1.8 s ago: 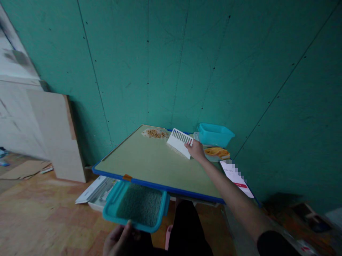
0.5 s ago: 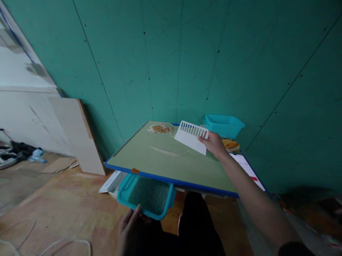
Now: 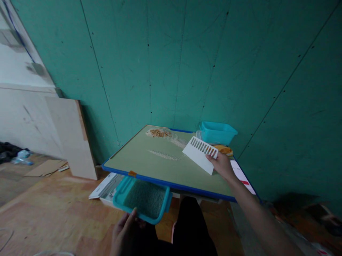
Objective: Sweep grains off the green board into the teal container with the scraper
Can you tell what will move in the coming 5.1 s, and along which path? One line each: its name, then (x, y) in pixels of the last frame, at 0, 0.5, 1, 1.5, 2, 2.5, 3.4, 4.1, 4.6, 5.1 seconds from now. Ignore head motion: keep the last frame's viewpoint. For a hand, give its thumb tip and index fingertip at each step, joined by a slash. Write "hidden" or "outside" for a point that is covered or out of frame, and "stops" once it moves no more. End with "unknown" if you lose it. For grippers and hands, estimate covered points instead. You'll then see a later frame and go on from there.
white slotted scraper: (200, 154) (184, 157) (174, 158) (178, 166) (159, 165) (166, 153) (155, 165) (179, 149) (162, 154) (152, 163)
left hand: (138, 208)/(138, 217) (137, 210)/(137, 217) (135, 211)/(136, 217) (135, 208)/(137, 214) (133, 208)/(135, 217) (133, 208)/(135, 214) (133, 208)/(135, 215) (133, 208)/(136, 215) (132, 207)/(135, 215) (130, 207)/(134, 216)
right hand: (207, 155)/(207, 153) (191, 158)/(192, 158) (182, 159)/(184, 159) (186, 165)/(187, 165) (167, 164)/(169, 163) (173, 154)/(177, 154) (163, 163)/(166, 163) (185, 149)/(188, 148) (169, 153)/(171, 153) (161, 161)/(163, 160)

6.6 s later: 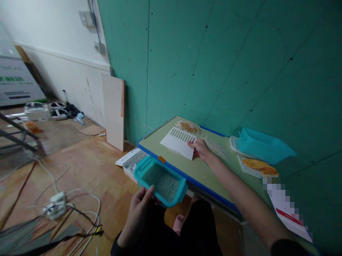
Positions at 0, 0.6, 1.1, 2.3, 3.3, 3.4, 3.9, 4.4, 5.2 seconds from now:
white slotted scraper: hidden (173, 151) (177, 148) (252, 172) (216, 142) (214, 142) (201, 140) (201, 136) (186, 136)

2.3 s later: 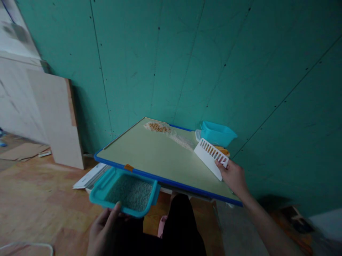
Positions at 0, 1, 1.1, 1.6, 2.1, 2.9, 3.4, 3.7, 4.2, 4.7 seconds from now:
white slotted scraper: (211, 158) (183, 138) (182, 138) (170, 138) (169, 135) (154, 137) (175, 136) (205, 150) (188, 153) (167, 158)
right hand: (217, 161)/(217, 162) (188, 140)/(189, 140) (187, 140)/(187, 139) (176, 140)/(177, 139) (174, 136)/(176, 136) (161, 139)/(162, 138) (182, 137)/(184, 136) (211, 152)/(213, 151) (193, 155)/(196, 154) (174, 158)/(177, 159)

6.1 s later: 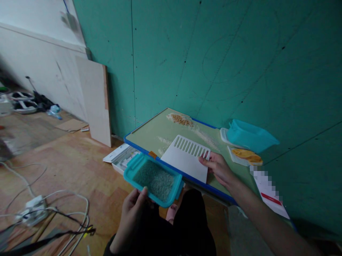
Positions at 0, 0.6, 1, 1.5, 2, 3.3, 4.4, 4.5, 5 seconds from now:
white slotted scraper: (186, 157) (183, 154) (185, 145) (176, 151) (171, 148) (181, 143) (189, 135) (191, 138) (187, 143)
right hand: (198, 157)/(198, 157) (193, 155)/(195, 155) (193, 146)/(196, 146) (185, 151)/(186, 151) (180, 148)/(182, 148) (189, 144)/(192, 144) (196, 137)/(199, 136) (199, 139)/(202, 138) (193, 144)/(196, 144)

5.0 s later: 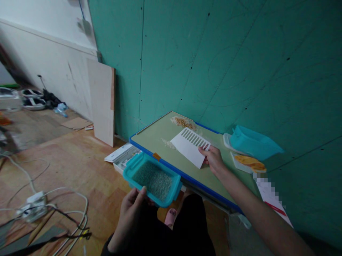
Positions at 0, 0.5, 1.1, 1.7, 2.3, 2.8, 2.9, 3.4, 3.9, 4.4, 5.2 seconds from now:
white slotted scraper: (191, 146) (184, 148) (184, 152) (182, 152) (178, 137) (173, 135) (172, 136) (168, 146) (170, 147) (177, 134) (166, 149)
right hand: (197, 148)/(199, 148) (192, 150)/(195, 150) (193, 153)/(195, 154) (192, 152)/(194, 153) (184, 139)/(188, 139) (180, 136)/(183, 136) (179, 137)/(182, 136) (177, 146)/(180, 147) (180, 146)/(183, 147) (183, 135)/(186, 135) (176, 148)/(178, 148)

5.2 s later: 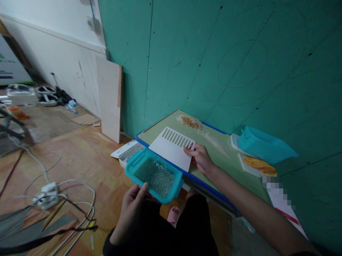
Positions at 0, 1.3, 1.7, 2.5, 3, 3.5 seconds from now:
white slotted scraper: (173, 148) (262, 182) (248, 166) (219, 139) (209, 132) (199, 132)
left hand: (147, 185)/(150, 194) (150, 187)/(149, 193) (152, 187)/(149, 193) (155, 186)/(152, 194) (153, 187)/(152, 194) (152, 187)/(149, 192)
right hand: (183, 147)/(185, 148) (272, 190)/(273, 197) (256, 172)/(255, 177) (225, 143)/(226, 144) (214, 135)/(215, 134) (205, 135)/(207, 135)

